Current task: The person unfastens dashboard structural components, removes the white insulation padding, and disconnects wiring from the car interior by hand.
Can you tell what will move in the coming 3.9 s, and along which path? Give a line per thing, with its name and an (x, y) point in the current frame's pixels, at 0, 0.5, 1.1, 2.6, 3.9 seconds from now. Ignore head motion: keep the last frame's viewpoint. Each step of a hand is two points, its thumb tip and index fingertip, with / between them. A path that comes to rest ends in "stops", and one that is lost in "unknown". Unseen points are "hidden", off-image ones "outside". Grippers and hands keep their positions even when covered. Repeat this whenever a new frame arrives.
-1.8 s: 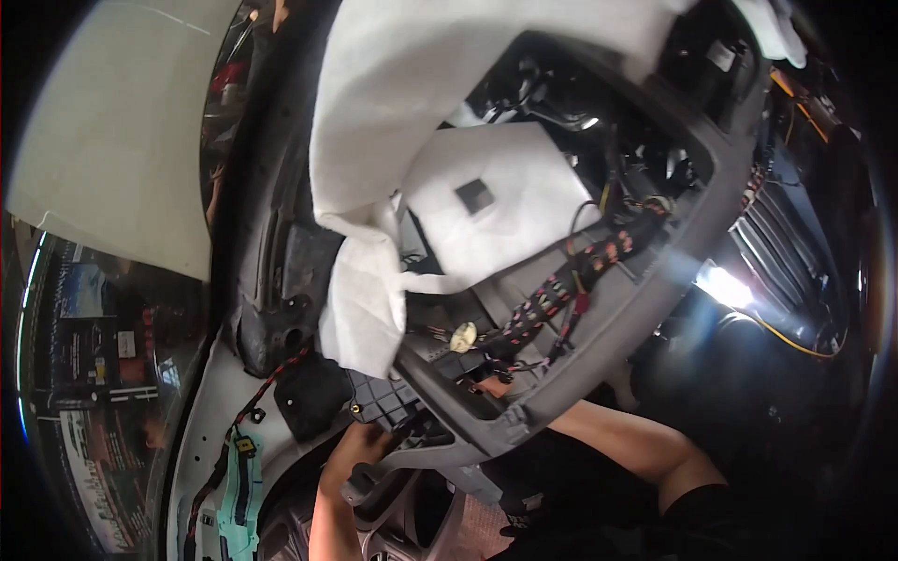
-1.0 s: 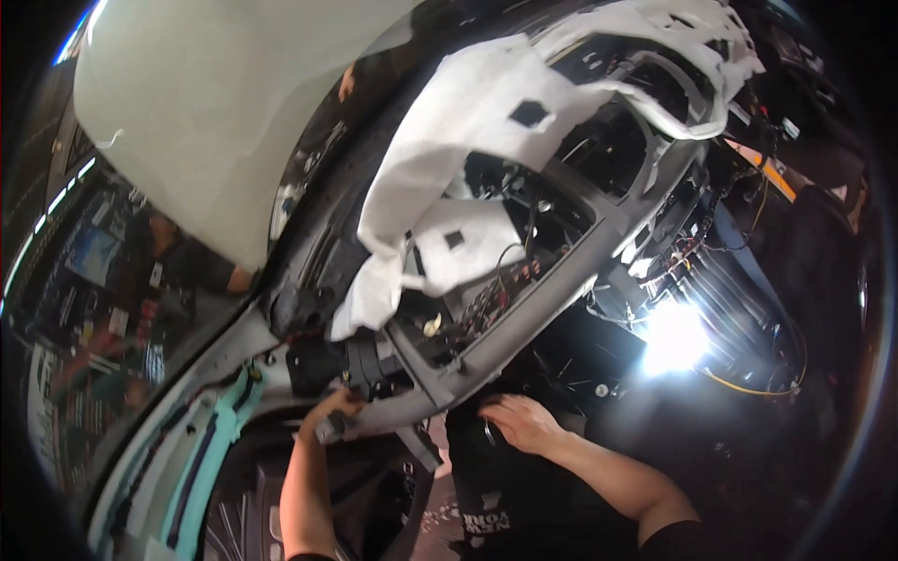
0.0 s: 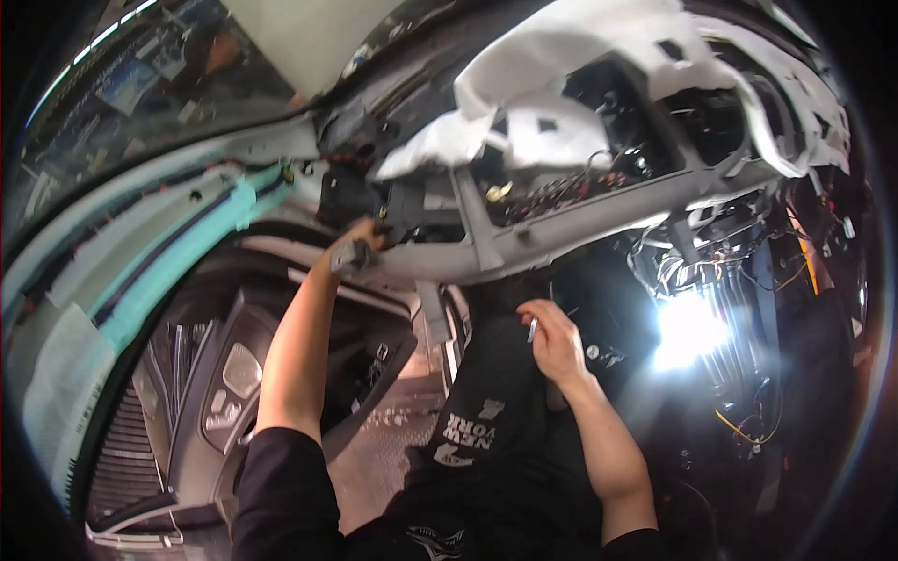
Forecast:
grey dashboard support beam: (681, 194) (681, 194) (681, 194) (694, 210) (699, 227)
small silver tool: (532, 330) (557, 330) (561, 327) hidden hidden
thick black-taped multicolour wire bundle: (554, 194) (554, 194) (554, 194) (545, 204) (559, 212)
left hand: (389, 239)/(384, 237) (325, 300)/(332, 298) (371, 353)/(378, 350) (449, 209)/(470, 187) (485, 199)/(485, 187)
right hand: (535, 321)/(526, 311) (551, 322)/(539, 307) (544, 318)/(542, 311) (523, 305)/(499, 273) (520, 318)/(498, 283)

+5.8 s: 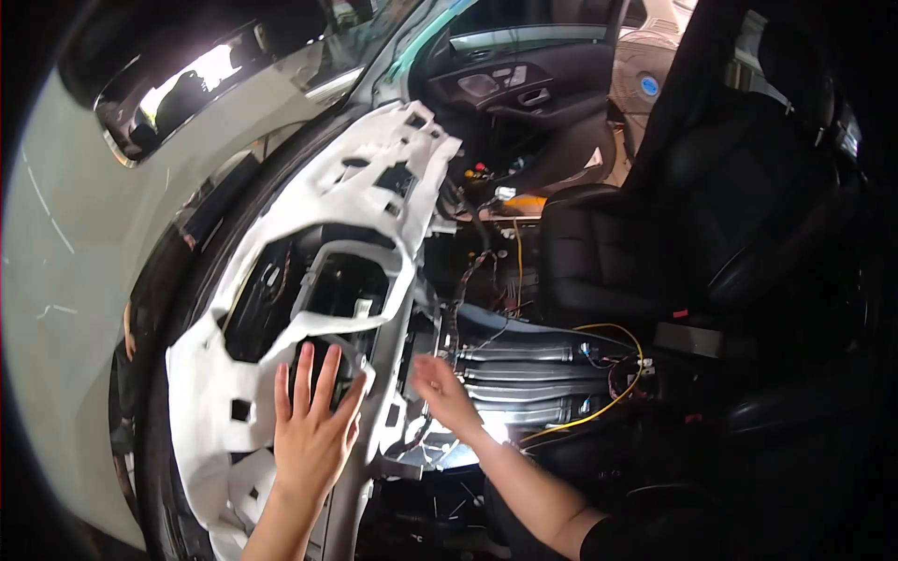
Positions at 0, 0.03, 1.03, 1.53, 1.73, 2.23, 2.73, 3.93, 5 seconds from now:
large white insulation pad with cutouts: (288, 334) (287, 326) (275, 273) (332, 218) (327, 200) (255, 180) (280, 193) (290, 149) (383, 153)
long wiring harness with white connectors: (460, 288) (460, 288) (460, 288) (460, 288) (460, 288) (460, 288) (460, 288) (460, 288) (426, 233)
left hand: (346, 428)/(351, 387) (346, 410)/(353, 371) (225, 403)/(215, 380) (328, 280)/(319, 258) (362, 239)/(346, 208) (235, 181)/(240, 188) (261, 223)/(252, 223) (277, 169)/(279, 154) (372, 150)/(385, 139)
right hand: (417, 375)/(421, 356) (416, 382)/(421, 364) (425, 394)/(422, 390) (434, 383)/(433, 380) (438, 379)/(436, 378) (446, 377)/(443, 376) (451, 371)/(448, 371) (549, 259)/(556, 239) (550, 260)/(557, 240)

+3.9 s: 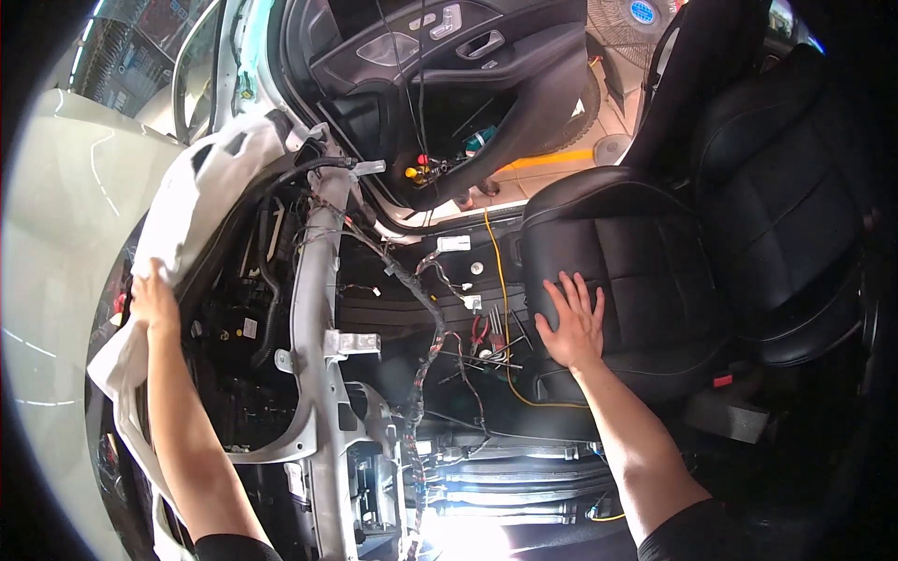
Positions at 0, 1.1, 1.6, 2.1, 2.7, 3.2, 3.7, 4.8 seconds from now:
large white insulation pad with cutouts: (161, 250) (268, 215) stops
long wiring harness with white connectors: (435, 344) (350, 331) (433, 338) (440, 331) stops
long metal extension bar: hidden hidden hidden hidden (475, 311) (505, 194) (441, 34) (424, 24)
left hand: (159, 281)/(155, 259) (250, 218)/(265, 190) (380, 249)/(401, 214) (484, 368)/(478, 356) (463, 328)/(471, 327) (486, 227)/(499, 228) (445, 93)/(435, 82) (434, 77)/(419, 60)
right hand: (546, 317)/(554, 283) (547, 318)/(555, 286) (548, 320)/(555, 287) (525, 321)/(532, 285) (542, 320)/(551, 286) unknown

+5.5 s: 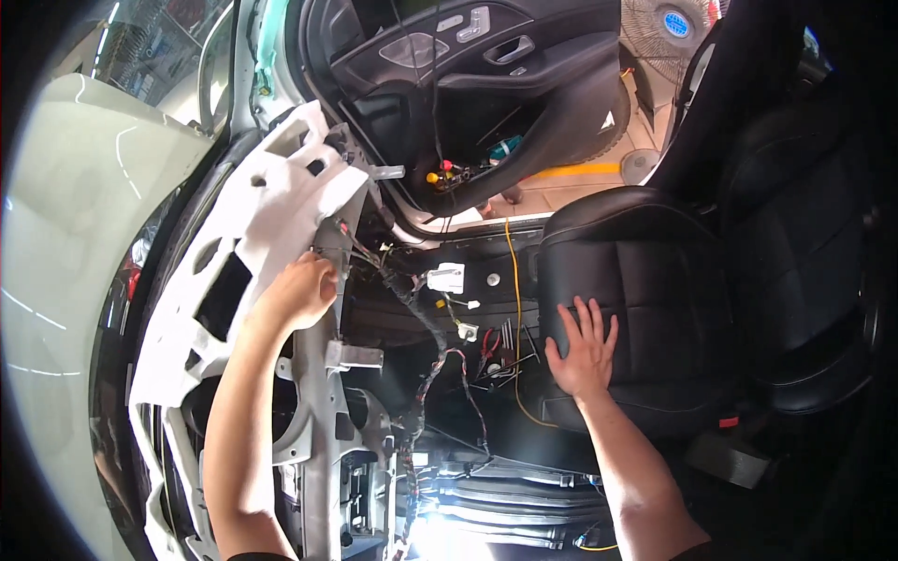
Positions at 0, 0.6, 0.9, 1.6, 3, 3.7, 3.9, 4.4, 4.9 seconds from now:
large white insulation pad with cutouts: (239, 245) (189, 257) (188, 491) stops
long wiring harness with white connectors: (439, 358) (439, 358) (439, 358) (360, 331) (435, 382) stops
left hand: (334, 291)/(332, 281) (298, 236)/(299, 196) (355, 273)/(370, 236) (277, 266)/(299, 237) unknown

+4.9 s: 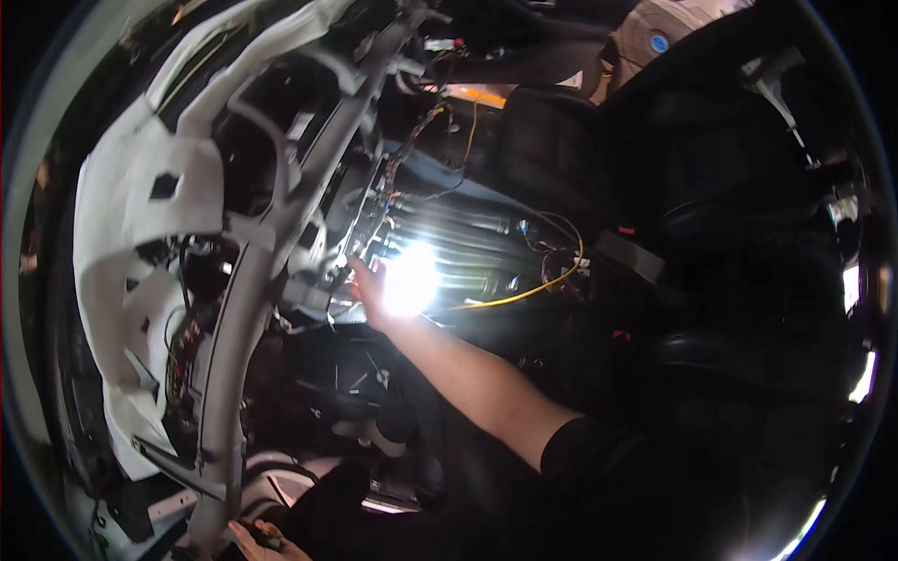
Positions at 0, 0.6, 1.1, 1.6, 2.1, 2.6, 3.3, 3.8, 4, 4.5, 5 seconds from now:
small black plastic piece: (264, 536) (259, 530) (252, 543) (288, 550) (296, 546) hidden hidden hidden hidden hidden hidden
left hand: (232, 517)/(250, 519) (229, 522)/(249, 521) (249, 544)/(241, 532) (287, 541)/(277, 539) (291, 538)/(282, 536) (302, 551)/(293, 548) (298, 546)/(295, 542) (356, 526)/(329, 527) (378, 532)/(369, 532) (369, 554)/(362, 551) (392, 546)/(374, 544)
right hand: (354, 266)/(359, 255) (348, 270)/(352, 276) (340, 337)/(346, 336) (188, 379)/(181, 357) (193, 336)/(164, 304) (234, 417)/(179, 397) (431, 400)/(419, 384) (494, 428)/(461, 430) (495, 458)/(465, 462) (475, 478)/(453, 473) (490, 457)/(469, 453)

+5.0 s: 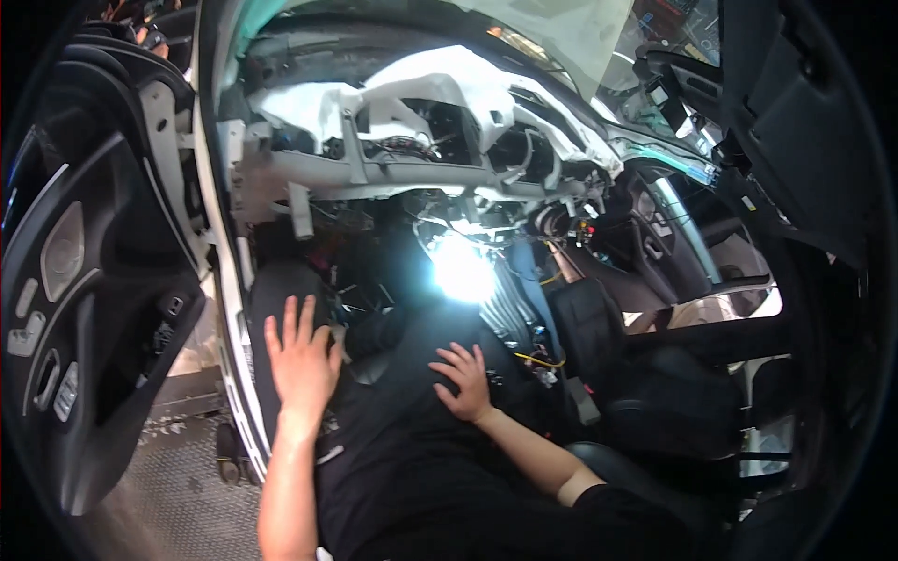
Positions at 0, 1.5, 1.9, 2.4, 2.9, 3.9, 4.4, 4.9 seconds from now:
grey dashboard support beam: (463, 178) (463, 178) (463, 178) (463, 178) (340, 183) (461, 197) (468, 190) (468, 192)
thick black-taped multicolour wire bundle: (400, 144) (400, 144) (400, 144) (400, 144) (400, 144) (400, 144) (389, 159) (395, 137)
right hand: (437, 387)/(434, 367) (448, 387)/(446, 368) (450, 385)/(446, 366) (456, 325)/(454, 313) (323, 228)/(347, 213) (364, 236)/(359, 234) (328, 229)/(324, 218) (325, 211)/(322, 191)

